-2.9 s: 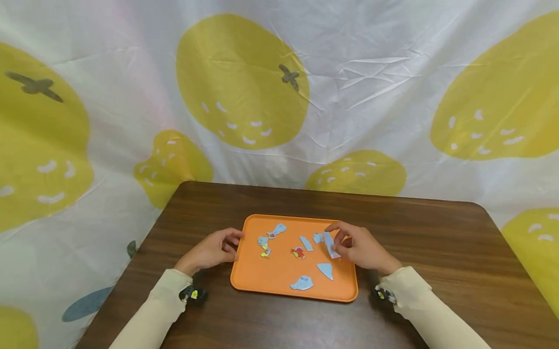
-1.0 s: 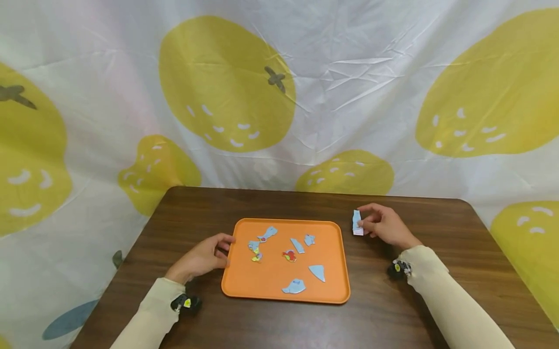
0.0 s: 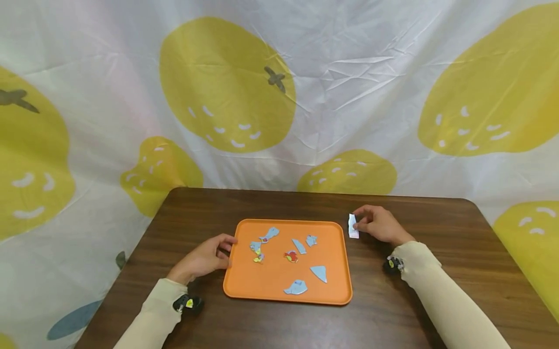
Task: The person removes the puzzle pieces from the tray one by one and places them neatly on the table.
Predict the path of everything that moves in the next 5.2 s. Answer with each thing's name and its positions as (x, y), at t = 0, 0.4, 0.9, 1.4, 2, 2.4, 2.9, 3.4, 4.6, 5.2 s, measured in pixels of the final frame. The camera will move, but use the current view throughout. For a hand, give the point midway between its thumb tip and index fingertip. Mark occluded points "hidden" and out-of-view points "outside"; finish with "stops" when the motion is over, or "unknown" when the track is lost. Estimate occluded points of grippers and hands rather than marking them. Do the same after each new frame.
triangular light blue puzzle piece: (321, 272) (321, 272) (321, 272) (321, 272) (321, 272) (321, 272) (320, 272) (322, 273) (325, 261) (329, 254)
right hand: (352, 218) (352, 218) (349, 220) (339, 225) (324, 242) (321, 256) (319, 266) (322, 271) (325, 255) (328, 248)

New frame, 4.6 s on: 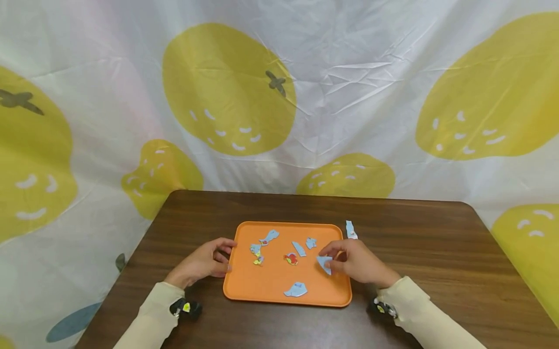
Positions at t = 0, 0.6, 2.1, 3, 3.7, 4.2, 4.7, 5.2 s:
triangular light blue puzzle piece: (325, 264) (328, 256) (362, 232) (366, 234) stops
right hand: (324, 257) (327, 251) (359, 227) (363, 227) (366, 229) (356, 228) (344, 233) (331, 246)

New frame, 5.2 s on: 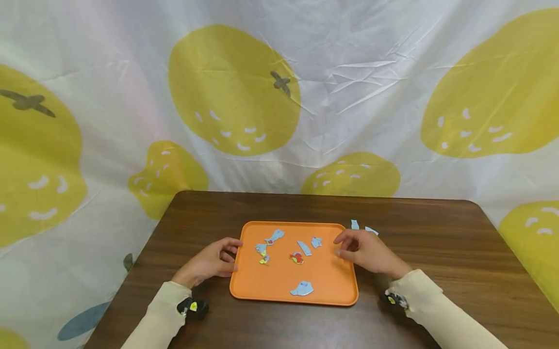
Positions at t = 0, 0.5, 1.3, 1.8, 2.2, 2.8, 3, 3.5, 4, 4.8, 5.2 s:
wide light blue puzzle piece with dark mark: (303, 289) (303, 289) (303, 289) (304, 290) (307, 290) (309, 283) (312, 283) (316, 279) (321, 272) (337, 256) (349, 247)
right hand: (336, 245) (317, 260) (304, 282) (307, 285) (310, 281) (309, 272) (310, 270) (315, 268) (319, 259) (335, 246) (347, 238)

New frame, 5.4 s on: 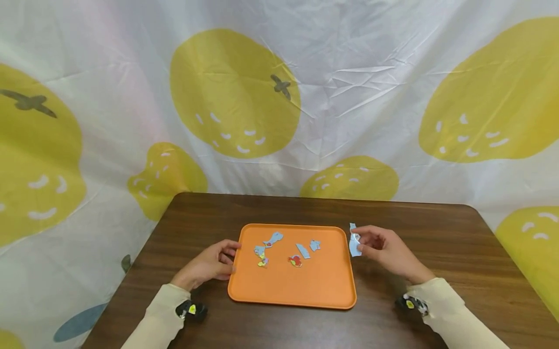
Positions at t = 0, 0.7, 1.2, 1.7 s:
wide light blue puzzle piece with dark mark: (355, 245) (373, 238) (383, 235) (386, 237)
right hand: (352, 237) (370, 230) (381, 226) (383, 227)

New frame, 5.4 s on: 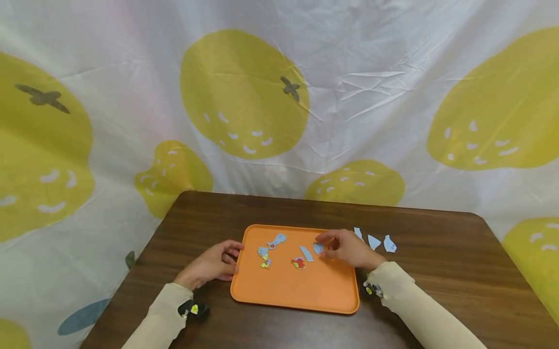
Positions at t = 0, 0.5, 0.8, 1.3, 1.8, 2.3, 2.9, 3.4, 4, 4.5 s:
small jagged light blue puzzle piece: (318, 249) (320, 252) (321, 254) (323, 254) (323, 254) (319, 254) (322, 250) (329, 250) (343, 247) (355, 242)
right hand: (319, 244) (318, 246) (320, 246) (322, 248) (321, 248) (319, 247) (323, 245) (329, 244) (342, 241) (352, 238)

